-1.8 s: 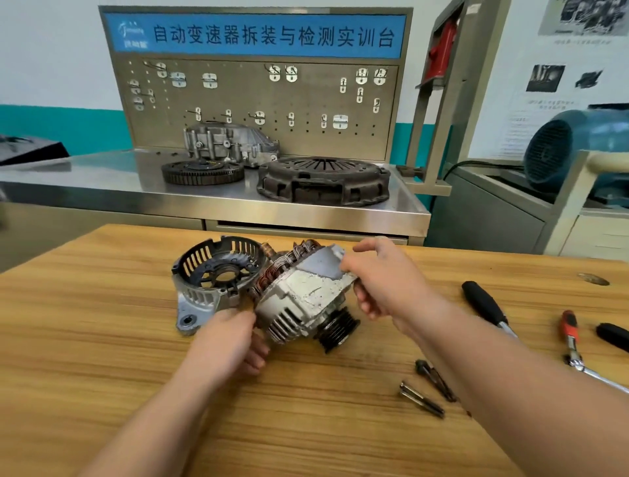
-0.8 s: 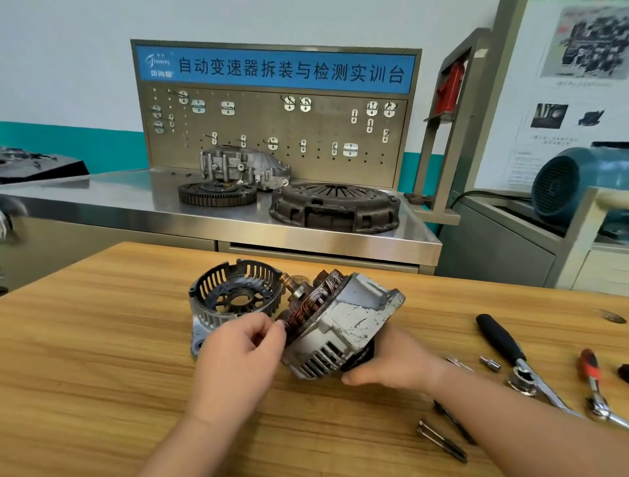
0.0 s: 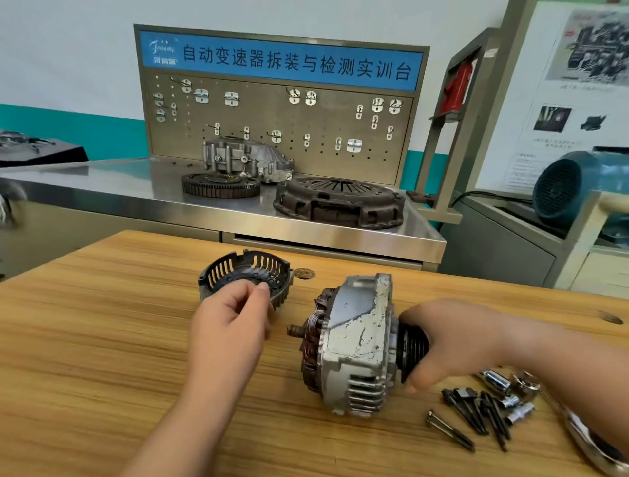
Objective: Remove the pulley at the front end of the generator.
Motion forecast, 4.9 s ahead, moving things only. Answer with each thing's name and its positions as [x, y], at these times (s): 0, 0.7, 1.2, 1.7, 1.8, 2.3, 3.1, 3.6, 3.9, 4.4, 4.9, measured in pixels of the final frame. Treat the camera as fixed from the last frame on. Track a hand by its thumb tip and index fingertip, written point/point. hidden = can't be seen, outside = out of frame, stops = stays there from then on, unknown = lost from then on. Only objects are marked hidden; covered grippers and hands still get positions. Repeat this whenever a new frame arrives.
silver alternator body with black pulley: [354, 344] [326, 360] [333, 365] [328, 366] [325, 363] [317, 363] [302, 319] stops
large ratchet wrench with black handle: [555, 403] [555, 403] [555, 403] [555, 403] [555, 403] [580, 377] outside outside outside [614, 273] outside
chrome extension bar: [494, 381] [494, 381] [494, 381] [494, 381] [494, 381] [494, 381] [495, 373] [495, 370] [492, 312] [501, 271] [585, 227]
left hand: [263, 281]/[269, 310] [361, 333]/[362, 285] [423, 390]/[387, 307] [418, 379]/[382, 314] [416, 377]/[378, 312] [417, 378]/[387, 304] [484, 359]/[502, 346] [475, 353]/[496, 347] [503, 322]/[504, 312] [509, 274]/[515, 268] [600, 240]/[614, 252]
right hand: [400, 386]/[406, 351] [367, 375]/[367, 332] [396, 383]/[377, 281] [549, 337]/[552, 333] [545, 352]/[552, 352] [564, 431]/[570, 418] [625, 386]/outside [624, 388]/outside outside [582, 235]/[571, 234] outside/[598, 199]

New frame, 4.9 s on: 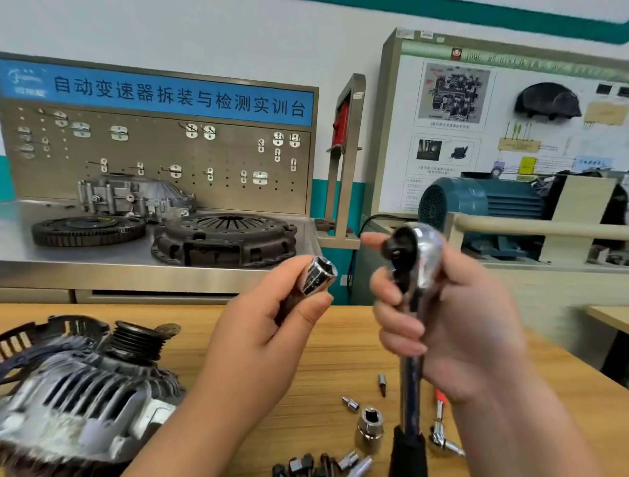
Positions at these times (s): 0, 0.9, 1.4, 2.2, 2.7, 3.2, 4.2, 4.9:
large ratchet wrench with black handle: [411, 379] [348, 414] [387, 426] [494, 405] [456, 411] [415, 427] [410, 421] [423, 431]
chrome extension bar: [308, 285] [290, 305] [320, 297] [418, 276] [376, 297] [341, 316] [340, 332] [330, 353]
large chrome socket: [370, 429] [370, 429] [370, 429] [368, 412] [321, 335] [299, 324] [290, 342] [299, 368]
left hand: [337, 294]/[341, 309] [277, 266]/[277, 321] [273, 258]/[300, 264] [390, 421]/[365, 414] [346, 336]/[339, 345] [311, 323]/[301, 331] [305, 365]/[322, 346] [308, 381]/[346, 342]
right hand: [419, 234]/[359, 243] [328, 288]/[302, 290] [350, 279]/[330, 274] [452, 249]/[427, 265] [392, 278]/[379, 286] [366, 297]/[355, 313] [363, 311]/[363, 326] [348, 333]/[354, 342]

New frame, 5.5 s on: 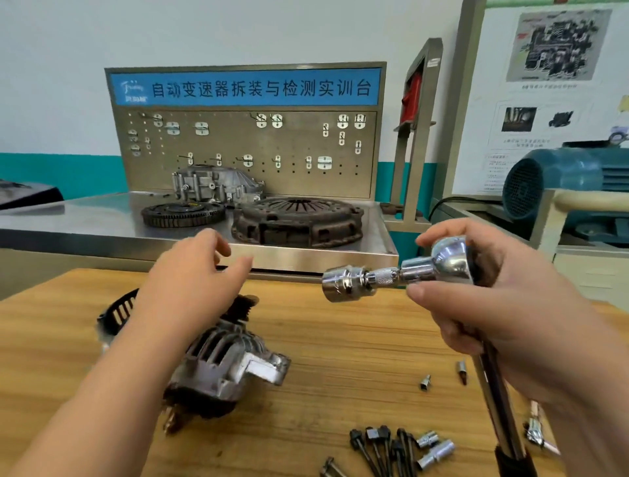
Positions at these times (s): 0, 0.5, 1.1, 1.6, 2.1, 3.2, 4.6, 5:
silver alternator body with black pulley: [218, 362] [191, 363] [170, 386] [162, 383] [174, 380] [167, 376] [179, 358] [184, 364]
large ratchet wrench with black handle: [493, 388] [432, 408] [359, 403] [366, 379] [346, 319] [335, 297] [255, 215] [182, 201]
chrome extension bar: [398, 274] [348, 298] [282, 322] [280, 312] [281, 300] [285, 301] [275, 302] [267, 308]
large chrome socket: [346, 283] [288, 310] [236, 343] [256, 323] [252, 323] hidden hidden hidden
left hand: [255, 251]/[233, 252] [246, 330]/[218, 282] [222, 377]/[233, 317] [283, 354]/[299, 285] [250, 285]/[278, 288] [304, 297]/[265, 325] [299, 301]/[263, 324] [300, 308]/[277, 320]
right hand: [409, 303]/[411, 248] [366, 328]/[362, 272] [287, 333]/[283, 295] [279, 294]/[285, 287] [275, 246]/[299, 278] [266, 251]/[305, 288] [258, 257]/[237, 250] [249, 284]/[237, 279]

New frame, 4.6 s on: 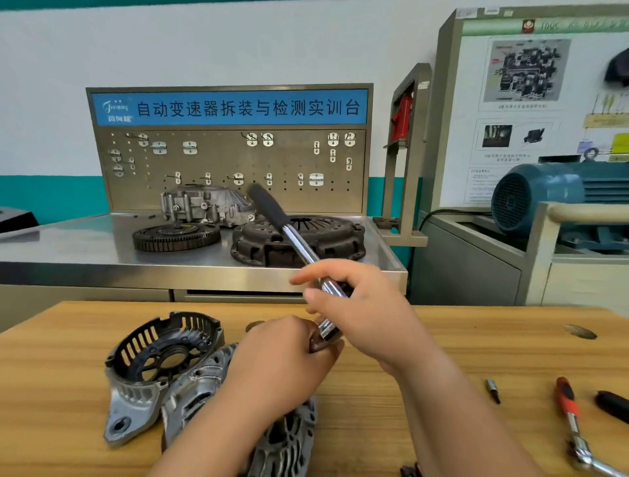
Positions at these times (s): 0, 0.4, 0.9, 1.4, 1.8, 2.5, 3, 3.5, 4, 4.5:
silver alternator body with black pulley: [246, 413] [249, 419] [247, 418] [249, 419] [249, 420] [247, 423] stops
large ratchet wrench with black handle: [301, 246] [235, 236] [314, 253] [250, 232] [343, 282] [315, 248] [243, 231] [313, 249] [235, 234] [314, 253]
chrome extension bar: [322, 336] [319, 344] [314, 345] [316, 342] [321, 349] [317, 345] [321, 341] [319, 339] [320, 345] [322, 338]
left hand: [340, 332]/[308, 360] [346, 340]/[320, 354] [322, 348]/[301, 381] [329, 342]/[307, 365] [334, 350]/[299, 371] [323, 344]/[299, 368] [348, 338]/[326, 337] [334, 337]/[298, 370] [345, 336]/[324, 347] [325, 334]/[300, 359]
right hand: [303, 289]/[285, 284] [303, 320]/[302, 319] [312, 289]/[286, 297] [308, 313]/[283, 322] [329, 292]/[328, 296] [312, 285]/[293, 291] [280, 302]/[281, 323] [309, 269]/[292, 270] [304, 323]/[289, 326] [315, 284]/[293, 285]

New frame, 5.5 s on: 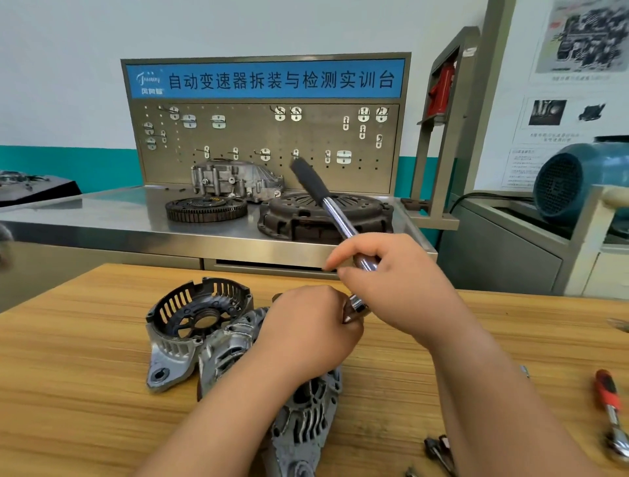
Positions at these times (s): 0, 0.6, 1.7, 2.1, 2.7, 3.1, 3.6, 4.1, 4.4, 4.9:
large ratchet wrench with black handle: [336, 214] [338, 210] [367, 232] [277, 193] [345, 215] [277, 194] [351, 219] [279, 192] [350, 223] [272, 196]
left hand: [353, 306]/[332, 326] [351, 308]/[328, 329] [358, 309]/[329, 330] [369, 310]/[350, 317] [358, 308]/[333, 326] [369, 310]/[339, 323] [362, 310]/[331, 331] [368, 302]/[339, 322] [354, 308]/[325, 330] [371, 311]/[349, 325]
right hand: [340, 267]/[319, 271] [345, 259]/[324, 266] [343, 240]/[360, 281] [326, 280]/[368, 304] [340, 253]/[358, 276] [332, 278]/[362, 298] [336, 246]/[353, 276] [320, 255]/[340, 282] [338, 234]/[340, 268] [345, 287]/[314, 261]

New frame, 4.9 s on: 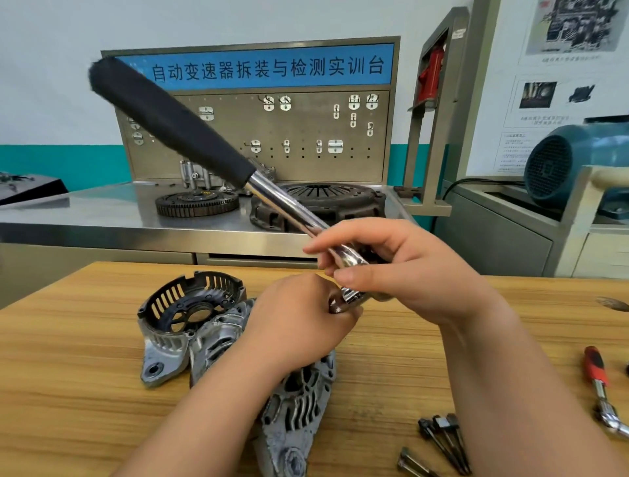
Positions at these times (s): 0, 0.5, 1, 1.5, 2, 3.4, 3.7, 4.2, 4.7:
large ratchet wrench with black handle: [255, 182] [353, 220] [283, 180] [347, 215] [303, 182] [356, 219] [278, 177] [344, 209] [265, 177]
left hand: [362, 297]/[340, 312] [354, 291]/[327, 315] [362, 302]/[331, 320] [354, 293]/[319, 320] [365, 302]/[327, 327] [350, 294]/[321, 316] [357, 293]/[335, 300] [348, 299]/[315, 323] [362, 300]/[345, 300]
right hand: [334, 273]/[301, 247] [350, 243]/[325, 253] [340, 275]/[332, 283] [341, 246]/[323, 248] [339, 270]/[334, 264] [350, 245]/[328, 255] [333, 275]/[322, 286] [342, 247]/[320, 253] [307, 263]/[332, 282]

